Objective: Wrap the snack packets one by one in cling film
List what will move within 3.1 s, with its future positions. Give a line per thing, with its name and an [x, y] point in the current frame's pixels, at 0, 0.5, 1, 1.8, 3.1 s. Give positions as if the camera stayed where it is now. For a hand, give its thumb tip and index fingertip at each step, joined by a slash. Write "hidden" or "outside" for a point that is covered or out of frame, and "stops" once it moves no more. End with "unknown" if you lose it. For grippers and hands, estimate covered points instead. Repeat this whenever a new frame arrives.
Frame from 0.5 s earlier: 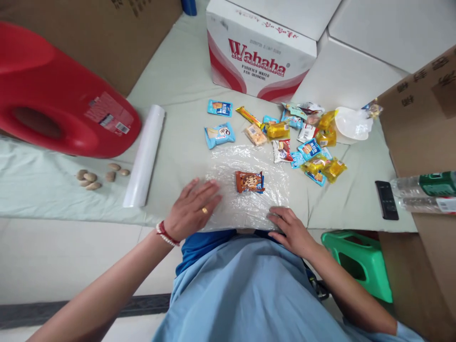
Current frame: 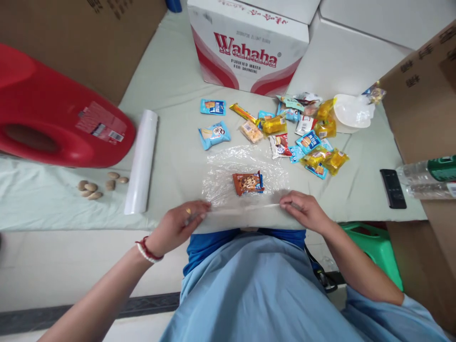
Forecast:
dark blue snack packet: [259, 181] [259, 181] [260, 180] [260, 183] [241, 182]
clear cling film sheet: [246, 182] [241, 171] [242, 168] [246, 175] [245, 175]
left hand: [204, 215]/[210, 214] [201, 174]/[200, 170] [248, 199]/[259, 190] [250, 191]/[259, 183] [235, 184]/[239, 173]
right hand: [283, 206]/[279, 207] [274, 173]/[277, 178] [277, 169]/[279, 172] [252, 155]/[251, 157] [252, 188]/[248, 167]

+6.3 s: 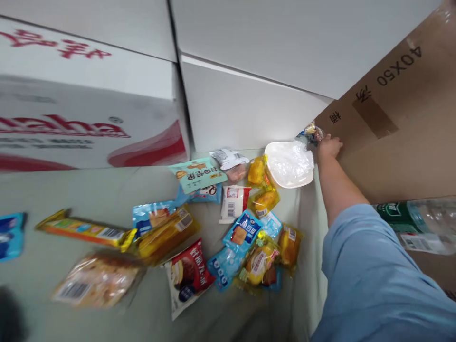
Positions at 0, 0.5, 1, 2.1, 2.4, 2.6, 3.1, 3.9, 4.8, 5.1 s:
clear cling film sheet: hidden hidden hidden [296, 174] [302, 169] [304, 182] [267, 280] outside outside outside
right hand: [326, 130]/[322, 134] [311, 155]/[312, 155] unknown

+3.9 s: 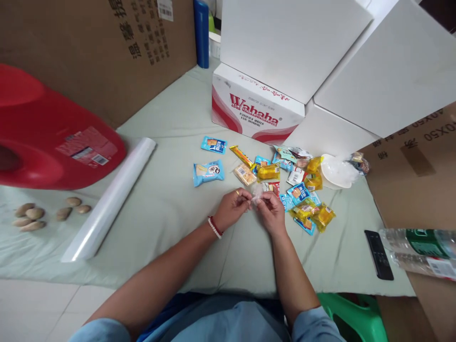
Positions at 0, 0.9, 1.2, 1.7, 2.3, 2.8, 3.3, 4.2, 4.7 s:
clear cling film sheet: [256, 194] [256, 200] [257, 203] [255, 203] [255, 201] [256, 202] [257, 193] [276, 231] [270, 236]
left hand: [255, 202]/[252, 201] [254, 195]/[248, 202] [250, 190]/[249, 201] [251, 192]/[243, 203] [259, 205]/[253, 200] [255, 201]/[252, 200] [243, 186]/[234, 186] [268, 232]/[260, 230] [228, 233]/[220, 225]

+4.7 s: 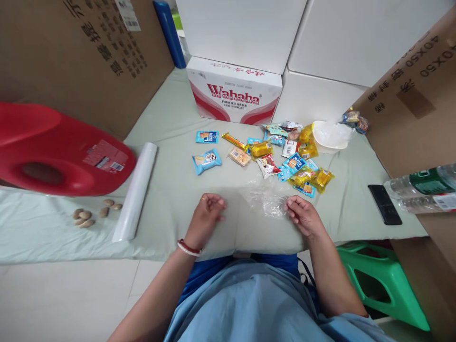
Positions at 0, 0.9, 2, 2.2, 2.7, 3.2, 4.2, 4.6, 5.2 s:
clear cling film sheet: [268, 200] [255, 194] [259, 207] [268, 208] [279, 221] [248, 218] [238, 219] stops
mint green snack packet: [276, 130] [276, 130] [276, 130] [276, 130] [276, 130] [276, 130] [276, 130] [276, 130] [259, 162]
left hand: [228, 202]/[222, 199] [214, 198]/[211, 200] [233, 219]/[246, 210] [233, 214]/[245, 202] [242, 216]/[245, 206] [216, 199]/[215, 188] [225, 199]/[223, 183] [215, 202]/[213, 185] [214, 202]/[215, 185]
right hand: [288, 201]/[288, 205] [298, 201]/[298, 205] [287, 200]/[284, 201] [310, 228]/[307, 228] [336, 256]/[327, 255] [216, 238]/[213, 218] [247, 205]/[244, 189] [280, 162]/[277, 159] unknown

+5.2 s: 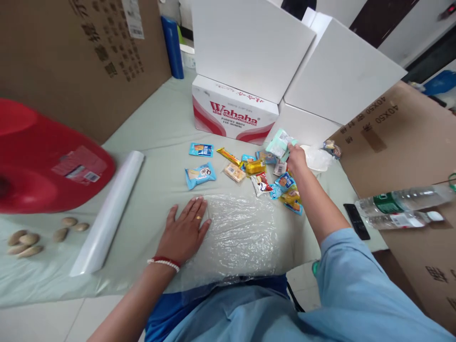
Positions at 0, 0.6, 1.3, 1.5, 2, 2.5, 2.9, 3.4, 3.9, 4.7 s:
clear cling film sheet: [232, 239] [232, 239] [232, 239] [232, 239] [232, 239] [232, 239] [232, 239] [236, 228] [230, 220] [237, 220]
mint green snack packet: [255, 179] [230, 224] [232, 225] [232, 225] [232, 225] [232, 225] [232, 225] [232, 225] [232, 225] [238, 219]
blue cracker packet: [284, 182] [284, 182] [277, 175] [275, 174] [283, 170] [233, 223] [233, 230] [233, 230] [233, 230] [238, 228]
left hand: [209, 220]/[210, 201] [210, 220]/[210, 199] [210, 220]/[210, 199] [210, 220]/[211, 199] [211, 220]/[210, 201] [211, 220]/[211, 201] [203, 246]/[211, 226] [193, 258]/[198, 256] [173, 219]/[174, 214] [235, 218]/[236, 218]

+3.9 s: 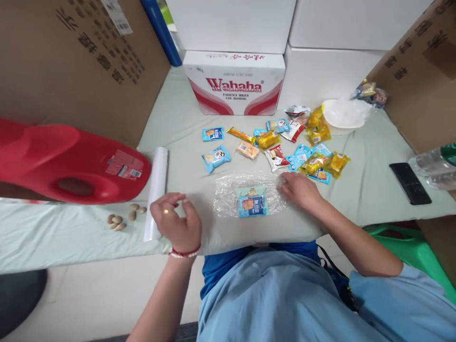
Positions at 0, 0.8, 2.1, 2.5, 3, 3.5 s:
clear cling film sheet: [249, 196] [256, 195] [257, 212] [250, 213] stops
mint green snack packet: [251, 199] [256, 194] [248, 211] stops
blue cracker packet: [252, 205] [256, 202] [249, 217] [245, 218] [247, 214] [251, 215]
left hand: [193, 199]/[193, 194] [252, 194]/[253, 193] [241, 230]/[246, 221] [235, 231]/[235, 215] [233, 214]/[235, 212] [245, 209]/[245, 206]
right hand: [280, 184]/[279, 176] [255, 175]/[255, 177] [255, 228]/[247, 215] [253, 225]/[244, 209] [252, 225]/[243, 203] [253, 223]/[245, 206]

